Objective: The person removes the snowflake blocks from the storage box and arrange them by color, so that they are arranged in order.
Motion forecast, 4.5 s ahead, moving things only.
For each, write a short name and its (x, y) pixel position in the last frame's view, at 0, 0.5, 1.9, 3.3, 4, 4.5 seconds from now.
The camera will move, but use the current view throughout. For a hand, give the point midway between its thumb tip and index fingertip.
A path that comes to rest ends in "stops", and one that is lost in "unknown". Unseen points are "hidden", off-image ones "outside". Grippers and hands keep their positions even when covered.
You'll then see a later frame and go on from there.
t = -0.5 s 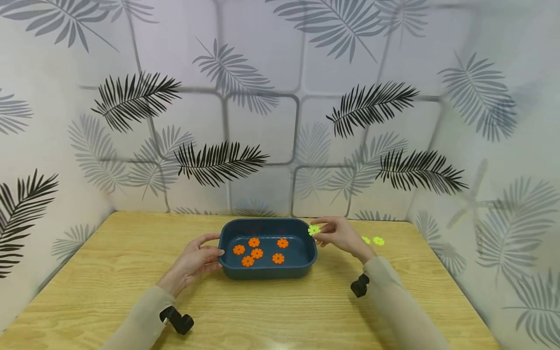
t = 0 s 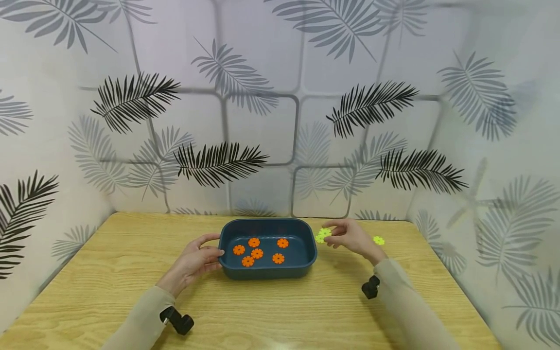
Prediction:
yellow-green snowflake block: (325, 233) (337, 230) (385, 230) (393, 239) (393, 240) hidden
right hand: (321, 228) (333, 225) (378, 224) (385, 234) (385, 234) (376, 229)

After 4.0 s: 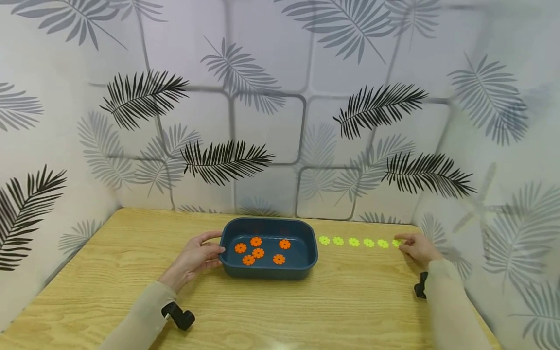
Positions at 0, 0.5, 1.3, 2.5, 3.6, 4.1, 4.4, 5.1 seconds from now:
right hand: (389, 237) (381, 232) (341, 233) (288, 239) (279, 253) (279, 254) (278, 254) (276, 250)

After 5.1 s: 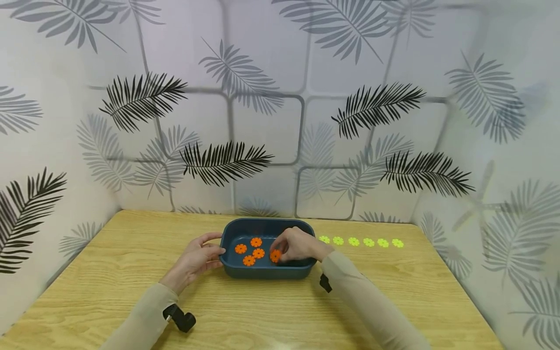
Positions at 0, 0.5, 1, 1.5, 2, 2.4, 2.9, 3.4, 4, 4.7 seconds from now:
orange snowflake block: (276, 256) (282, 245) (295, 239) (310, 233) (326, 235) (326, 252) (326, 254) (327, 256) stops
right hand: (276, 250) (282, 240) (296, 235) (309, 229) (323, 232) (323, 247) (324, 250) (326, 252) (326, 250) (315, 230)

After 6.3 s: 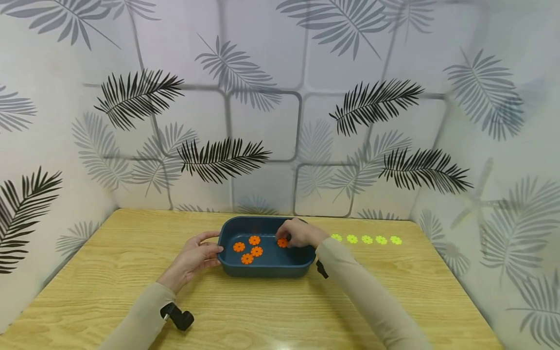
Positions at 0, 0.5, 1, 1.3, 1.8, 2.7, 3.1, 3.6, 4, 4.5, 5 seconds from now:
orange snowflake block: (283, 243) (280, 248) (279, 251) (279, 252) (279, 249) (284, 235) (296, 233) (314, 232) (325, 235) (339, 250) (341, 253)
right hand: (283, 238) (281, 244) (279, 247) (279, 247) (276, 246) (281, 233) (291, 233) (308, 231) (319, 232) (332, 246) (336, 248)

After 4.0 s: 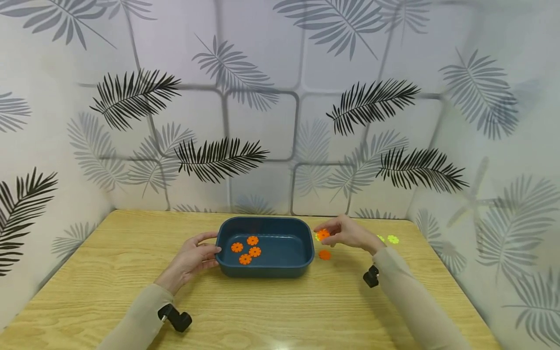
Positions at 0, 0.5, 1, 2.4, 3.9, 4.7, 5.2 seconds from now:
orange snowflake block: (323, 234) (336, 249) (339, 252) stops
right hand: (316, 232) (329, 245) (334, 247) (335, 248) (290, 234) (263, 246) (260, 249)

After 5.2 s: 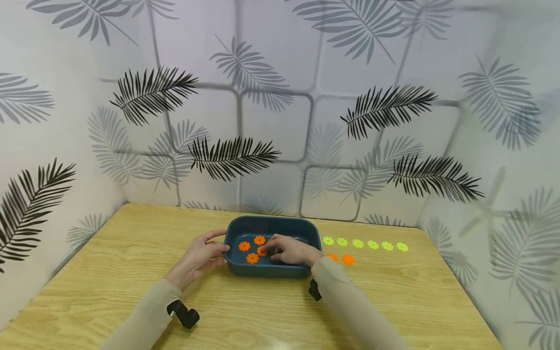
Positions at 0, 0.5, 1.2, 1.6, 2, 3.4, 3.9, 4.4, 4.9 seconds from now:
orange snowflake block: (263, 251) (268, 256) (269, 257) (270, 257) (270, 255) (290, 237) (308, 232) (318, 234) (329, 237)
right hand: (268, 249) (271, 254) (270, 251) (270, 251) (270, 249) (290, 232) (306, 227) (316, 229) (326, 231)

